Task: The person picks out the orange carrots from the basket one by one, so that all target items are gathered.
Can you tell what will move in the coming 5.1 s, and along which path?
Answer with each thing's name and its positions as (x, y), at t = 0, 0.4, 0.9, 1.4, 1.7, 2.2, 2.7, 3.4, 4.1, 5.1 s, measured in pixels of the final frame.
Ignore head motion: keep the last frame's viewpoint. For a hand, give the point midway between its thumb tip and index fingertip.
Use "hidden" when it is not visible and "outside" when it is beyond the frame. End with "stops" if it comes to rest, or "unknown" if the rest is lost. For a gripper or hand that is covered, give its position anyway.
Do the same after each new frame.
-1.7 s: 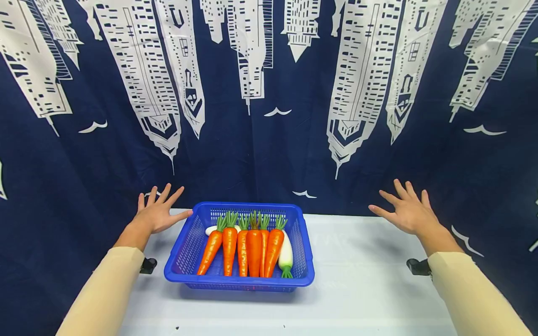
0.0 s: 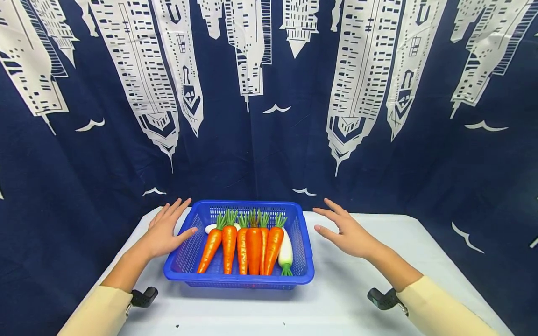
left hand: (198, 215) (197, 217) (194, 223) (191, 226) stops
right hand: (320, 219) (310, 222) (298, 224) (288, 224) (283, 225) (279, 228) (277, 233) (276, 234) (276, 235) (277, 228)

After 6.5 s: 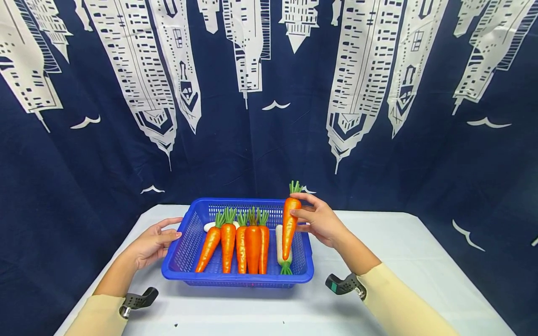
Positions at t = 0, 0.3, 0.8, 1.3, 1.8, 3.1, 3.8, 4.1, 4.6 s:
orange carrot: (289, 226) (297, 227) (308, 232) (321, 238) (328, 248) (331, 257) (329, 257) (328, 256) (326, 265)
right hand: (296, 203) (303, 205) (314, 210) (328, 218) (335, 229) (334, 242) (335, 242) (335, 240) (333, 231)

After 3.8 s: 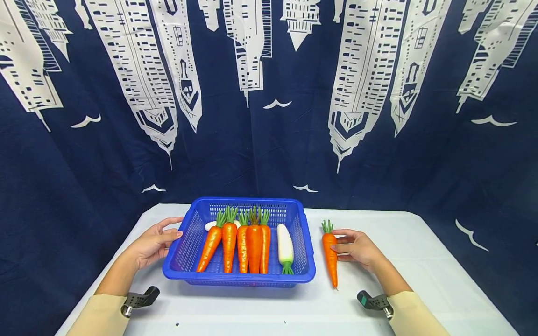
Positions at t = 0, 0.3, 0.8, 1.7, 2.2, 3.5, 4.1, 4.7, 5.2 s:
orange carrot: (331, 258) (330, 257) (331, 243) stops
right hand: (336, 242) (337, 239) (334, 231) (303, 227) (283, 230) (259, 230) (256, 234) (255, 234) (256, 229)

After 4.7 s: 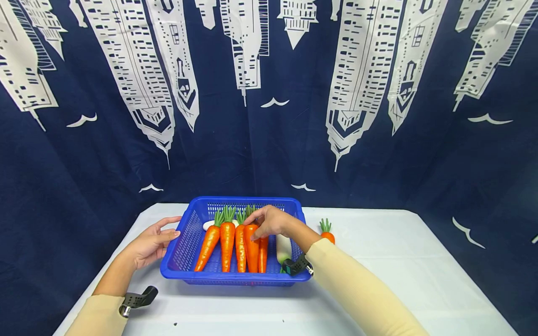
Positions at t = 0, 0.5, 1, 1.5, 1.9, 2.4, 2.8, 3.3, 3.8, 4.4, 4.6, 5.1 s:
orange carrot with darker stem: (252, 246) (252, 242) (251, 236) (258, 232) (267, 232) (275, 229) (285, 229) (297, 226) (310, 223) (326, 229) (330, 234) (341, 244)
right hand: (253, 234) (254, 229) (257, 215) (262, 210) (269, 209) (280, 205) (288, 206) (301, 204) (316, 202) (332, 209) (336, 215) (347, 224)

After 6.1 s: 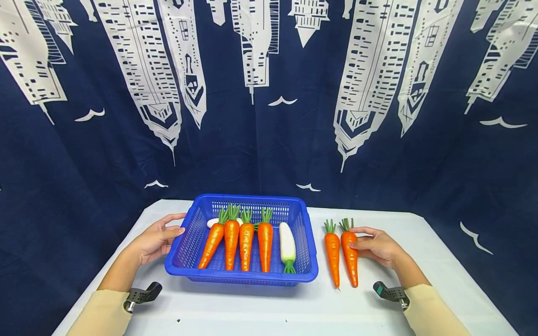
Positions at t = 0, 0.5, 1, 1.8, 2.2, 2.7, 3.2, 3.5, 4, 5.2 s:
orange carrot with darker stem: (351, 257) (351, 258) (351, 257) (352, 243) stops
right hand: (352, 238) (354, 241) (356, 242) (353, 229) (344, 225) (321, 223) (298, 225) (291, 223) (279, 224) (268, 228)

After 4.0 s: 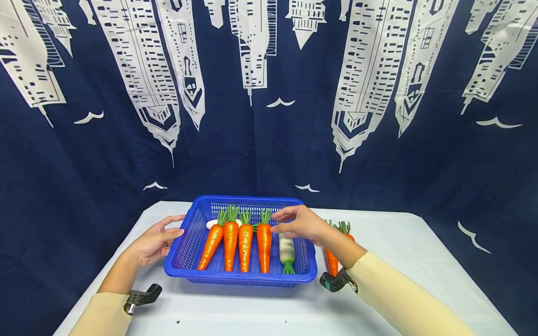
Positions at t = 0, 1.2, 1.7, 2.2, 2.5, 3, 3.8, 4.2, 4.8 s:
orange carrot: (264, 245) (264, 245) (265, 246) (265, 245) (264, 243) (266, 242) (273, 235) (275, 233) (279, 233)
right hand: (278, 225) (267, 229) (266, 231) (266, 232) (266, 229) (267, 225) (276, 216) (280, 212) (284, 211)

